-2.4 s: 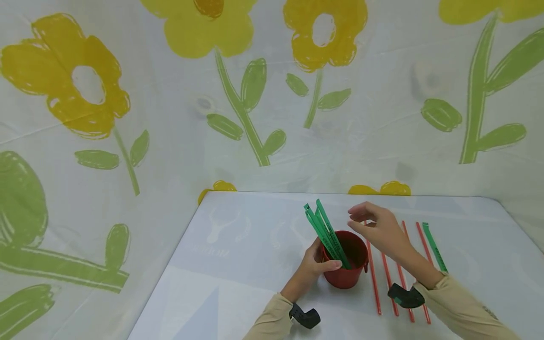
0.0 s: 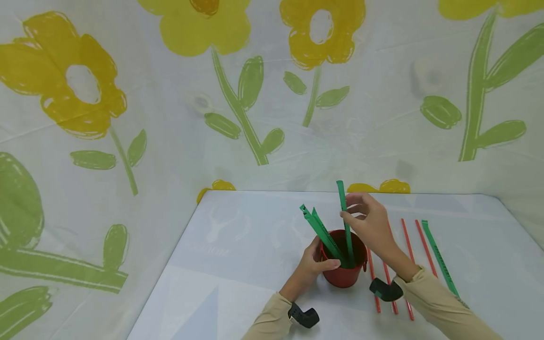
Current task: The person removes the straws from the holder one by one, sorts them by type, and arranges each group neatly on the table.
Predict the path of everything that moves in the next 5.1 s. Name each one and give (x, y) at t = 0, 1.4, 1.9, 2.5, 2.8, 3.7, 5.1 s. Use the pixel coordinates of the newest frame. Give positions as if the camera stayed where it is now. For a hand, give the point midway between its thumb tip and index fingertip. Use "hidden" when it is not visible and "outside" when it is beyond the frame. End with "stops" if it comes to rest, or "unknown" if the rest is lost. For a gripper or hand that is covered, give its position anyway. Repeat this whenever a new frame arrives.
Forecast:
green wrapped straw: (347, 223) (390, 199) (412, 201) (431, 208) (436, 213) (454, 226) (465, 241)
right hand: (343, 206) (395, 180) (418, 181) (436, 186) (440, 189) (458, 199) (460, 213)

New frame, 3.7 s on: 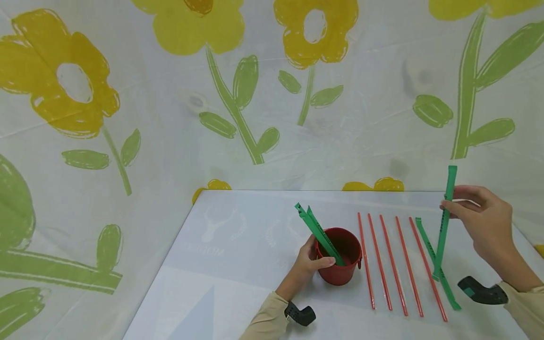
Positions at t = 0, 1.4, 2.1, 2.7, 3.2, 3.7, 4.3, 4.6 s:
green wrapped straw: (445, 222) (459, 232) (454, 244) (448, 250) (447, 253) stops
right hand: (449, 196) (451, 210) (450, 221) (443, 230) (440, 235) (444, 237) (439, 230) (426, 225)

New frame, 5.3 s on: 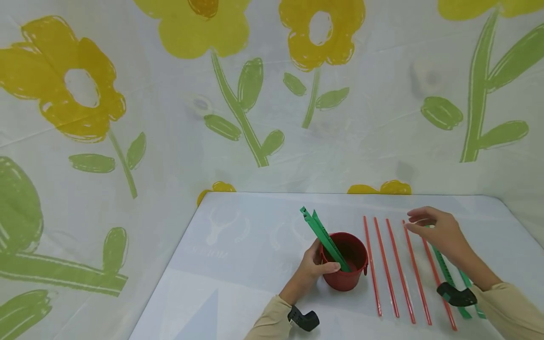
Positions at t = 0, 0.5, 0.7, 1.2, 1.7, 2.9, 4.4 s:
green wrapped straw: (329, 237) (329, 237) (329, 237) (329, 237) (329, 237) (326, 234) (351, 230)
right hand: (407, 220) (387, 220) (377, 221) (357, 222) (339, 224) (320, 229) (349, 209)

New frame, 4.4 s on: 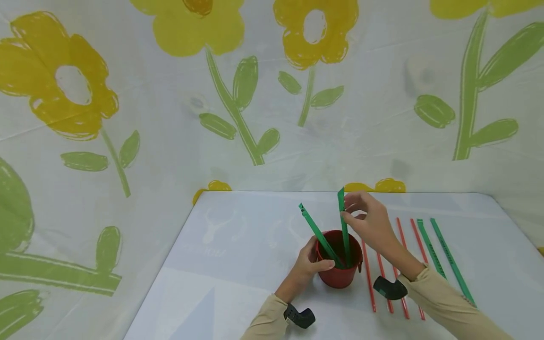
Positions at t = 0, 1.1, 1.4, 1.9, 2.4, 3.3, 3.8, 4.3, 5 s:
green wrapped straw: (345, 228) (380, 200) (393, 197) (413, 201) (431, 205) (456, 219) (465, 227) (469, 235) (472, 252)
right hand: (343, 207) (389, 180) (406, 176) (426, 177) (444, 180) (464, 189) (470, 194) (469, 203) (466, 222)

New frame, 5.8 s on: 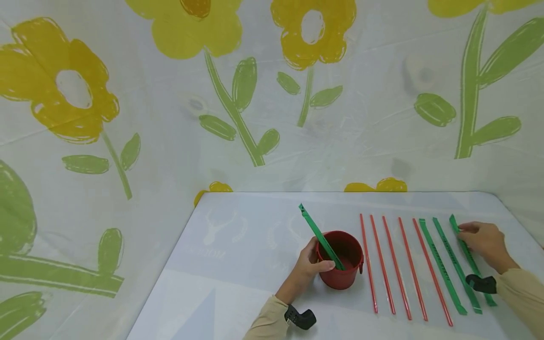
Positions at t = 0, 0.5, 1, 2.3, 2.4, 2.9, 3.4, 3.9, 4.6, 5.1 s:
right hand: (464, 233) (469, 234) (464, 224) (414, 215) (410, 215) (396, 218) (379, 222) (362, 225) (325, 234) (315, 238)

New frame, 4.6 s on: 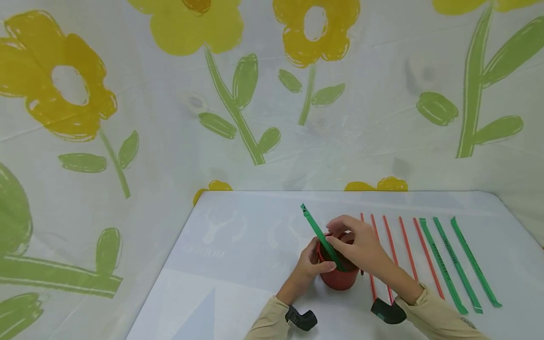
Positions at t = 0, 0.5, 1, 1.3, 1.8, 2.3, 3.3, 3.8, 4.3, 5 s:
green wrapped straw: (322, 237) (319, 236) (327, 235) (336, 230) (354, 222) (381, 203) (426, 212) (444, 224) (461, 234) (482, 246)
right hand: (327, 234) (316, 238) (323, 232) (332, 223) (351, 209) (386, 190) (431, 195) (444, 205) (462, 212) (482, 221)

